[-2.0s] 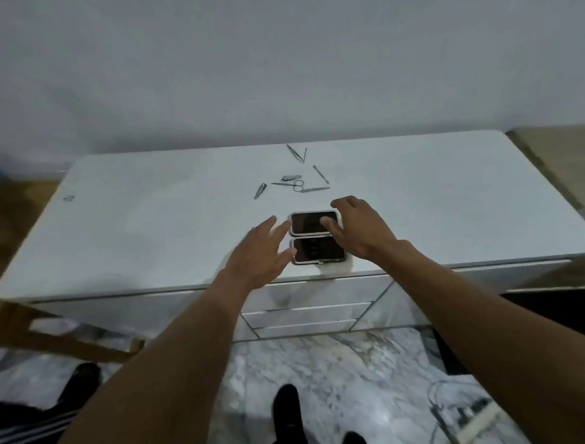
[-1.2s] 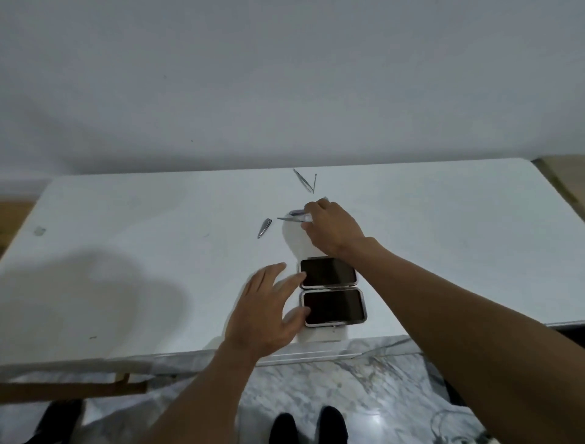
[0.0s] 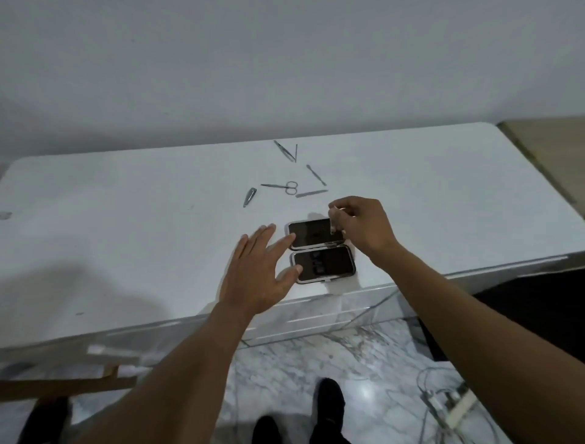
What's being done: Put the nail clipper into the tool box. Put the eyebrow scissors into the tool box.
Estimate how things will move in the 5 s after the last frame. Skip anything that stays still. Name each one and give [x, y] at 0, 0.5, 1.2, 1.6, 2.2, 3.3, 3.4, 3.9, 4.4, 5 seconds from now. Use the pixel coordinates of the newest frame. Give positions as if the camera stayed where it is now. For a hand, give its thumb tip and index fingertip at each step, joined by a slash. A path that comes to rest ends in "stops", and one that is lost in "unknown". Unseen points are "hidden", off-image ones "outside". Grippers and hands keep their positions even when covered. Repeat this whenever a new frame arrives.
large silver nail clipper: [333, 224] [337, 248] [339, 255] [340, 254] [336, 268] [320, 269] stops
small slanted silver nail clipper: [250, 197] [250, 197] [250, 197] [250, 197] [250, 197] [250, 197] [250, 197] [250, 197] [250, 198] [318, 217]
right hand: [332, 209]/[329, 209] [343, 247]/[346, 247] [340, 261]/[343, 258] [342, 257]/[338, 253] [345, 264]/[331, 263] [329, 252]/[325, 251] [321, 239]/[317, 240] [262, 189]/[245, 182] [265, 192]/[259, 196] [328, 217]/[323, 217]

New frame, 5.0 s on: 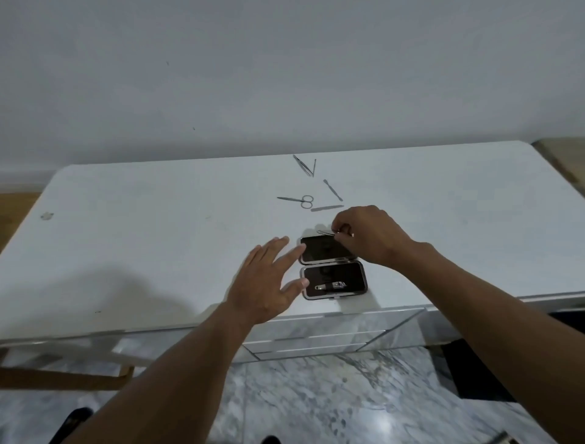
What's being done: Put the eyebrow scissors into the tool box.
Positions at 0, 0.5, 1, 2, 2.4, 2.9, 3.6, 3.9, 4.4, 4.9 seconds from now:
small slanted silver nail clipper: [330, 233] [345, 268] [341, 268] [325, 270] stops
small eyebrow scissors: [298, 200] [298, 200] [298, 200] [298, 200] [298, 200] [297, 199] [311, 213] [340, 241] [356, 279] [357, 280]
right hand: [340, 232]/[335, 232] [352, 267]/[346, 263] [349, 268]/[344, 266] [334, 268]/[330, 265] [324, 219]/[322, 222] [309, 197]/[309, 193] [326, 213]/[329, 215] [358, 240]/[359, 241] [375, 277]/[377, 278] [378, 275]/[381, 275]

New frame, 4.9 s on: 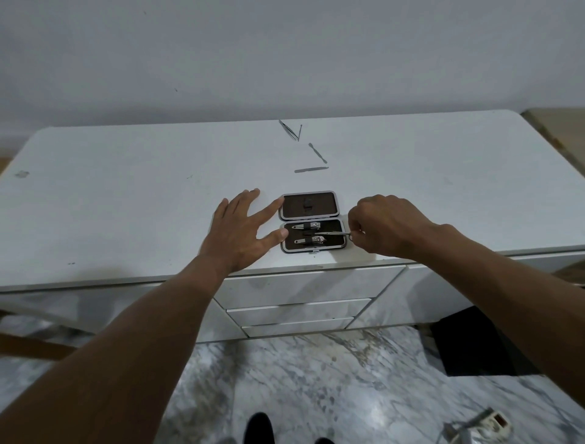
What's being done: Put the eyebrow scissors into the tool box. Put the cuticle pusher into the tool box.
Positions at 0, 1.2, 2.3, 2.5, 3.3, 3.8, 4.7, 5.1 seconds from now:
small eyebrow scissors: [338, 233] [317, 232] [311, 234] stops
silver tweezers: [288, 130] [288, 130] [288, 130] [288, 130] [288, 130] [281, 123] [309, 169] [335, 206]
right hand: [358, 228]/[362, 229] [336, 222]/[338, 225] [328, 223]/[330, 231] [329, 225]/[332, 232] [302, 146]/[302, 147] [294, 127]/[293, 127] [324, 170]/[319, 172] [351, 197]/[341, 200]

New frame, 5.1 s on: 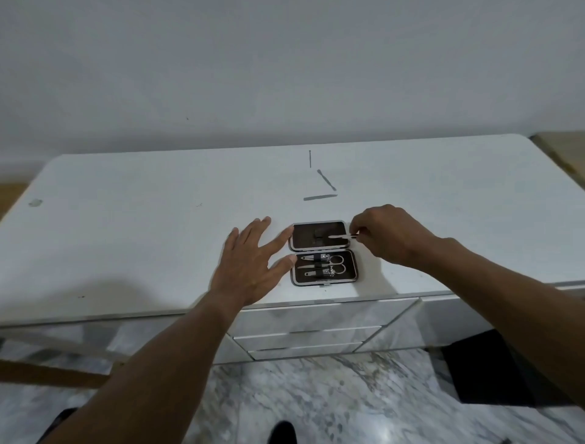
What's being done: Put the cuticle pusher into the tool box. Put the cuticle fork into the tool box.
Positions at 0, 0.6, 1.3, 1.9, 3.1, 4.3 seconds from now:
silver tweezers: [346, 236] [329, 235] [319, 235] stops
flat metal cuticle knife: [320, 197] [320, 197] [320, 197] [320, 197] [311, 195] [340, 241]
right hand: [362, 229]/[352, 231] [346, 228]/[335, 233] [337, 232]/[325, 231] [334, 232]/[323, 232] [324, 187]/[321, 189] [350, 237]/[346, 241]

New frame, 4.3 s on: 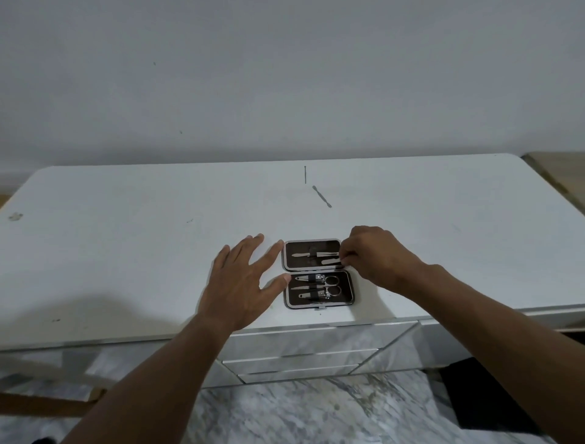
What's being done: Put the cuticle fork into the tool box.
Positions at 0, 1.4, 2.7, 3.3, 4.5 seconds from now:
flat metal cuticle knife: [335, 261] [330, 259] [314, 262] stops
right hand: [347, 257]/[342, 261] [348, 253]/[336, 258] [333, 255]/[322, 261] [327, 255]/[317, 262] [331, 192]/[327, 196]

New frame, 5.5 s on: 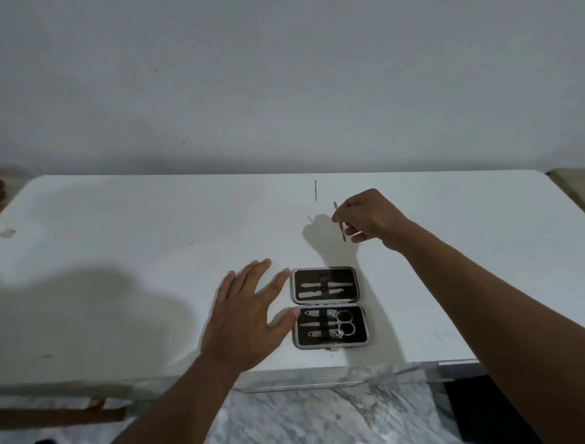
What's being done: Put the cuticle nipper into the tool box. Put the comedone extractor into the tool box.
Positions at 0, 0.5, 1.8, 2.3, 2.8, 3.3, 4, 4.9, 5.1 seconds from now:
double-ended metal cuticle pusher: [340, 222] hidden [343, 274] [345, 277] [329, 276] [323, 275] stops
right hand: [339, 219]/[339, 224] [355, 246]/[344, 253] [366, 269]/[349, 268] [361, 271]/[352, 271] [355, 272]/[343, 277] [346, 271]/[334, 274] [330, 225]/[331, 232] [320, 184]/[319, 179] [313, 194]/[318, 188]

